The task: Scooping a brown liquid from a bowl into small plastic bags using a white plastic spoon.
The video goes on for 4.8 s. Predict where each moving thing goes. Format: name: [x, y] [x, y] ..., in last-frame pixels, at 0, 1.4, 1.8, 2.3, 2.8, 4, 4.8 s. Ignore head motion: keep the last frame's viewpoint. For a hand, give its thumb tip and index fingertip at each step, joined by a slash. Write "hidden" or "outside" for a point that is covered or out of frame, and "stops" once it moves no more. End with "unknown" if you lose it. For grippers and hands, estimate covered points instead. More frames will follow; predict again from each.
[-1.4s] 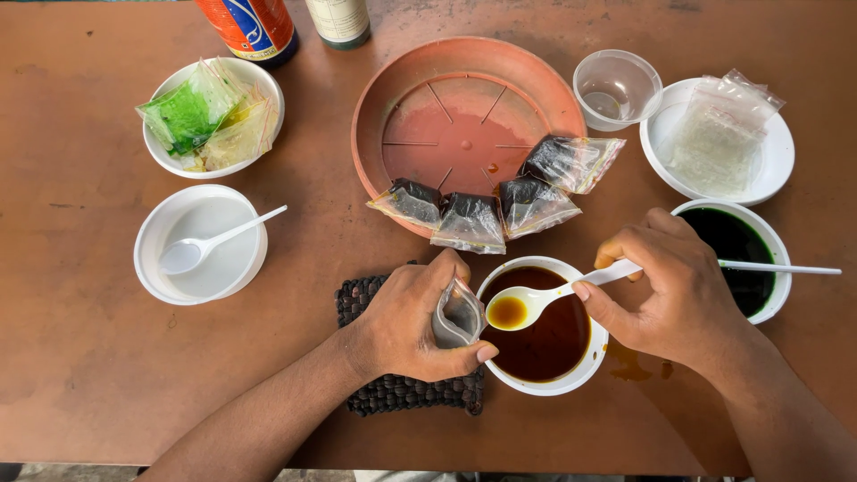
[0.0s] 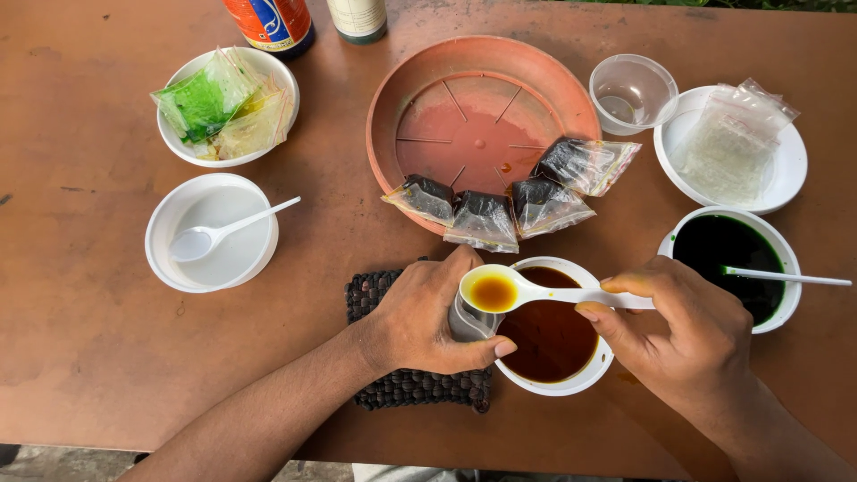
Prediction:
white plastic spoon: [549, 293] [523, 302] [521, 311] [598, 282] [577, 286] [567, 325] [569, 321]
left hand: [510, 344]/[480, 281] [500, 347]/[471, 286] [499, 350]/[468, 289] stops
right hand: [584, 303]/[619, 286] [574, 312]/[593, 301] [568, 314]/[592, 312] [630, 273]/[656, 276] [599, 276]/[629, 273] [579, 313]/[605, 304] [581, 302]/[615, 301]

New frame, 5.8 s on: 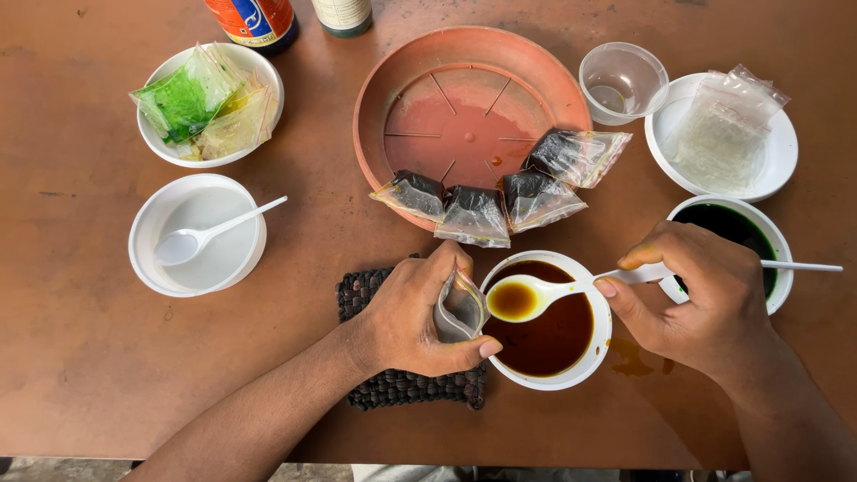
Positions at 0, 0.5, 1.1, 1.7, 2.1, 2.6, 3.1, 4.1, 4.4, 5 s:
white plastic spoon: [576, 287] [573, 274] [539, 286] [533, 295] [531, 296] [528, 307] [529, 321] [554, 284] [601, 274] [565, 281]
left hand: [497, 344]/[460, 285] [501, 340]/[470, 279] [499, 341]/[492, 263] [499, 340]/[480, 277] [497, 338]/[474, 280] [497, 341]/[463, 283] stops
right hand: [599, 276]/[637, 269] [607, 294]/[636, 268] [577, 304]/[600, 286] [569, 308]/[596, 294] [569, 310]/[598, 297] [566, 320]/[601, 306] [578, 325]/[604, 318] [594, 289]/[598, 272] [631, 262]/[651, 269] [586, 264]/[621, 275]

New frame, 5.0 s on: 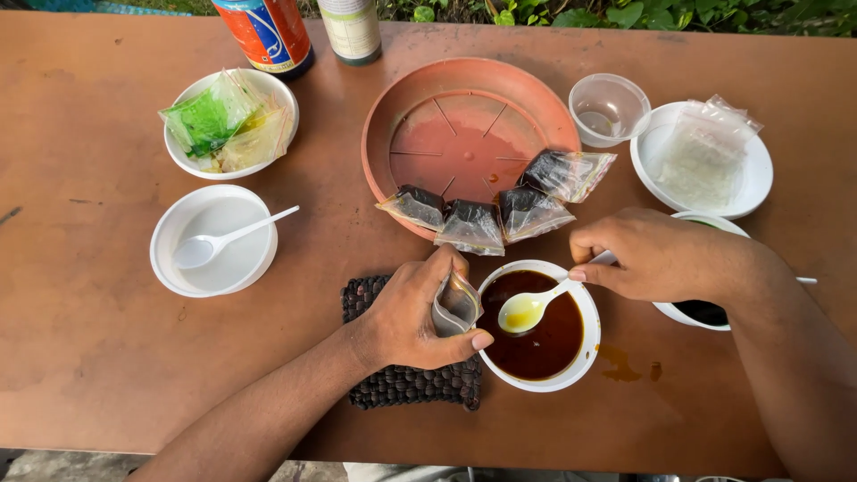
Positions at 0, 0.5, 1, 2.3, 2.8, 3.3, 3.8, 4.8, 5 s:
white plastic spoon: [557, 289] [556, 288] [554, 300] [552, 299] [566, 269] [541, 262] [523, 273] [520, 285] [519, 285]
right hand: [576, 273]/[608, 283] [577, 272]/[608, 284] [571, 284]/[607, 290] [570, 283]/[612, 290] [596, 256]/[613, 264] [582, 260]/[592, 249] [570, 262]/[590, 260] [561, 275]/[591, 266] [559, 278]/[593, 266]

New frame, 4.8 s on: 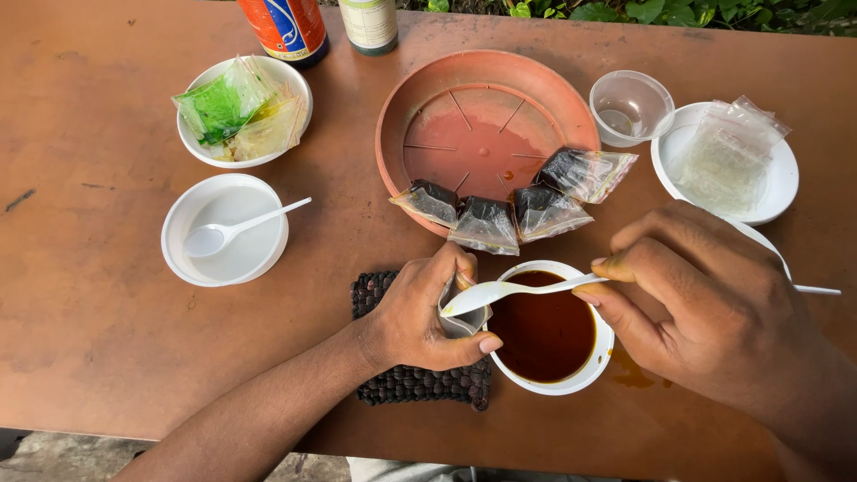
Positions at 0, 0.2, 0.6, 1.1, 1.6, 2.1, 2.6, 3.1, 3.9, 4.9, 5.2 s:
white plastic spoon: [538, 289] [538, 289] [542, 288] [540, 286] [602, 286] [588, 284] [560, 298] [550, 314] [569, 333] [590, 312] [600, 282]
right hand: [581, 280]/[614, 273] [580, 284]/[616, 273] [593, 285]/[620, 265] [590, 271]/[619, 275] [633, 271]/[669, 281] [610, 270]/[663, 281] [582, 283]/[622, 292] [569, 298]/[602, 303] [586, 315]/[629, 321] [612, 296]/[667, 298] [633, 272]/[653, 270]

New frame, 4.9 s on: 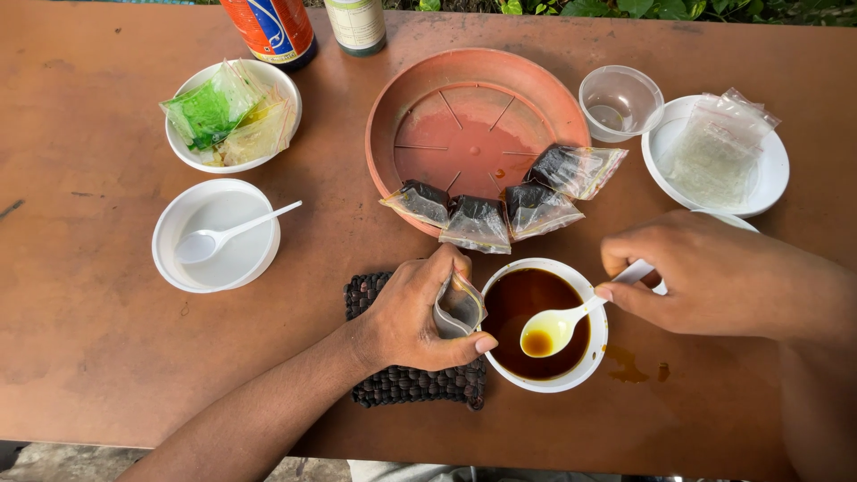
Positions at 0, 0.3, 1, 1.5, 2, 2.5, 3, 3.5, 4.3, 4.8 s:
white plastic spoon: [584, 308] [593, 277] [536, 275] [526, 281] [557, 274] [584, 283] [571, 281] [560, 295] [563, 331] [573, 330]
right hand: [605, 291]/[660, 291] [624, 267]/[645, 264] [574, 263]/[601, 262] [566, 269]/[608, 272] [596, 263]/[637, 264] [608, 271]/[649, 272] [590, 269]/[630, 270] [581, 282]/[617, 278] [581, 312]/[613, 308] [588, 315]/[625, 308]

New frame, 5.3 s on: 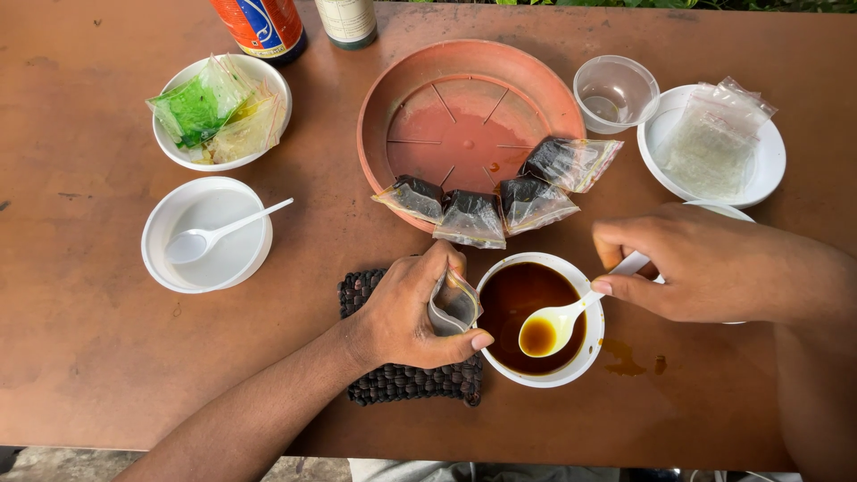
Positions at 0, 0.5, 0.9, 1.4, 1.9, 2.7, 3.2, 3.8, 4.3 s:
white plastic spoon: [583, 303] [579, 272] [555, 270] [540, 272] [528, 287] [536, 284] [575, 286] [558, 291] [552, 314]
right hand: [600, 284]/[641, 279] [610, 260]/[638, 251] [593, 262]/[620, 251] [579, 266]/[612, 254] [556, 280]/[608, 286] [570, 275]/[617, 273] [606, 271]/[640, 271] [580, 277]/[611, 277] [572, 295]/[602, 296]

